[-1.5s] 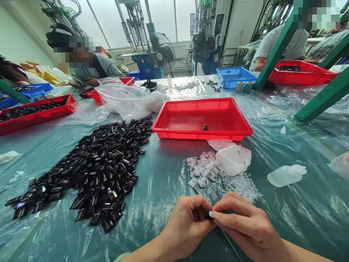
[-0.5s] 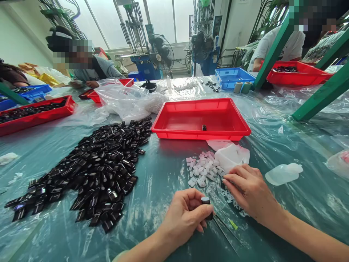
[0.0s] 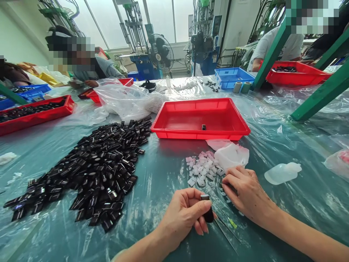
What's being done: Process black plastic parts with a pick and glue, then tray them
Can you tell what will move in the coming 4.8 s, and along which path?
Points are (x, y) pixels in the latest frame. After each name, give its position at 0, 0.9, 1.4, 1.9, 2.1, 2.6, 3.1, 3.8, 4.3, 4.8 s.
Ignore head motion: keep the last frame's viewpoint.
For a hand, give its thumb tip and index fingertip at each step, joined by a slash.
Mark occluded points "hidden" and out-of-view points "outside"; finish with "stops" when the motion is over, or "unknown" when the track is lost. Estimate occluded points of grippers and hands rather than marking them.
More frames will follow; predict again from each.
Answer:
black plastic part: (207, 208) (216, 218) (216, 219) (217, 222) (217, 222) (220, 218) (212, 209) (186, 138) (177, 112) (177, 112)
left hand: (213, 200)/(207, 203) (223, 225)/(221, 223) (223, 230)/(223, 229) (223, 230)/(227, 233) (225, 231)/(226, 235) (226, 226)/(223, 225) (208, 188)/(213, 209) (191, 134)/(187, 131) (186, 131)/(179, 124) (115, 178)/(113, 171)
right hand: (225, 182)/(224, 189) (220, 214)/(223, 218) (218, 211)/(222, 220) (217, 220)/(219, 219) (218, 221)/(220, 219) (219, 207)/(222, 212) (221, 186)/(218, 201) (215, 196)/(215, 211) unknown

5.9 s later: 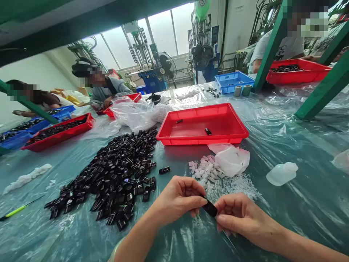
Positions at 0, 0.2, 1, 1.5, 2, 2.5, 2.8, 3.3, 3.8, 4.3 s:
black plastic part: (210, 208) (210, 209) (210, 208) (210, 203) (205, 197) (207, 200) (213, 210) (217, 215) (220, 220) (218, 220)
translucent white glue bottle: (282, 174) (282, 174) (282, 174) (282, 174) (282, 174) (278, 172) (244, 177) (226, 191) (227, 196) (230, 198)
left hand: (210, 200)/(206, 199) (210, 201)/(208, 199) (210, 192)/(213, 201) (211, 194)/(216, 207) (206, 190)/(213, 200) (207, 194)/(214, 204) (221, 219)/(221, 216) (222, 227)/(224, 226) (225, 230)/(224, 234) (225, 230)/(225, 236)
right hand: (216, 220)/(213, 220) (217, 225)/(214, 225) (213, 216)/(211, 225) (215, 212)/(216, 221) (292, 168)/(326, 138) (271, 174)/(271, 168) (250, 177)/(240, 166) (241, 186)/(225, 184) (244, 195)/(225, 192) (246, 198)/(227, 195)

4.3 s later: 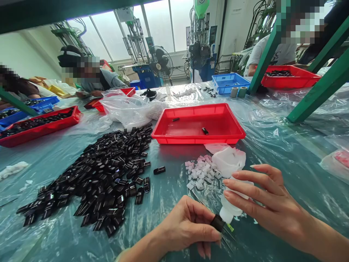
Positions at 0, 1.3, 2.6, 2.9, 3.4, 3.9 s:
right hand: (247, 201)/(227, 198) (244, 197)/(229, 197) (243, 198)/(230, 197) (247, 198)/(230, 197) (241, 198)/(228, 196) (243, 194)/(229, 194)

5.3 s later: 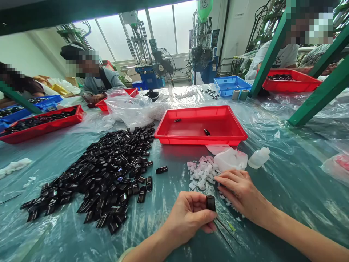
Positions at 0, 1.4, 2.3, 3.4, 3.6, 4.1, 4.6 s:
black plastic part: (211, 205) (212, 208) (210, 215) (209, 209) (211, 213) (213, 215) (215, 217)
left hand: (224, 215)/(219, 213) (217, 215)/(218, 213) (212, 223)/(219, 224) (217, 219)/(212, 222) (217, 211)/(212, 221) (216, 206)/(216, 223) (219, 211)/(218, 227)
right hand: (223, 184)/(215, 180) (219, 184)/(217, 188) (219, 217)/(214, 222) (223, 184)/(222, 188) (221, 183)/(221, 188) (219, 184)/(217, 188) (222, 191)/(221, 195)

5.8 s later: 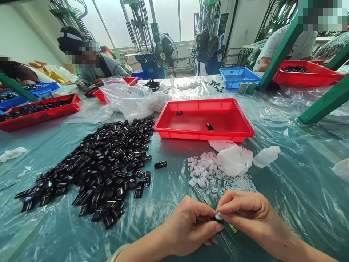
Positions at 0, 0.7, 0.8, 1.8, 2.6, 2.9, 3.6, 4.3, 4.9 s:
black plastic part: (218, 218) (217, 218) (217, 217) (215, 221) (211, 211) (195, 177) (177, 128) (188, 127) (188, 127)
black plastic part: (160, 164) (160, 164) (160, 164) (160, 164) (160, 164) (160, 164) (160, 164) (163, 165) (209, 197)
left hand: (224, 227)/(219, 239) (222, 227)/(222, 239) (222, 225)/(221, 238) (221, 223)/(215, 236) (217, 208)/(213, 221) (201, 169)/(198, 180) (186, 124)/(182, 130) (164, 167)/(169, 169) (201, 178)/(209, 194)
right hand: (223, 215)/(219, 219) (222, 215)/(217, 219) (223, 215)/(216, 217) (224, 216)/(214, 218) (224, 214)/(214, 202) (224, 204)/(217, 190) (224, 206)/(217, 204) (227, 205)/(218, 203) (228, 200)/(218, 197)

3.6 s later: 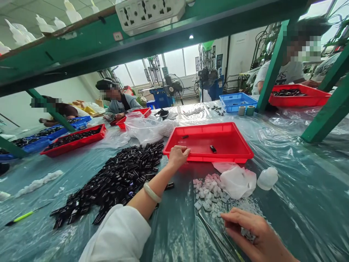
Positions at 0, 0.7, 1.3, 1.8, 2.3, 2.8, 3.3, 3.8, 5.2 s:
black plastic part: (184, 151) (193, 151) stops
black plastic part: (170, 186) (172, 185) (207, 212) (206, 213) (211, 218) (225, 234) (228, 241) (228, 244) (230, 249)
translucent white glue bottle: (267, 178) (267, 178) (267, 178) (267, 178) (269, 177) (243, 213) (241, 224) (242, 227) (246, 230)
left hand: (192, 147)/(189, 153) (174, 188)/(178, 190) (205, 197)/(214, 214) (204, 198)/(214, 217) (218, 221)/(222, 226) (231, 243)/(235, 247) (235, 251)/(239, 261) (234, 257)/outside (238, 260)/outside
right hand: (229, 228)/(222, 226) (230, 226)/(222, 224) (232, 221)/(222, 218) (266, 180)/(295, 158) (257, 174)/(260, 170) (253, 207)/(231, 199) (245, 220)/(227, 213) (246, 220)/(229, 216) (247, 226)/(232, 223)

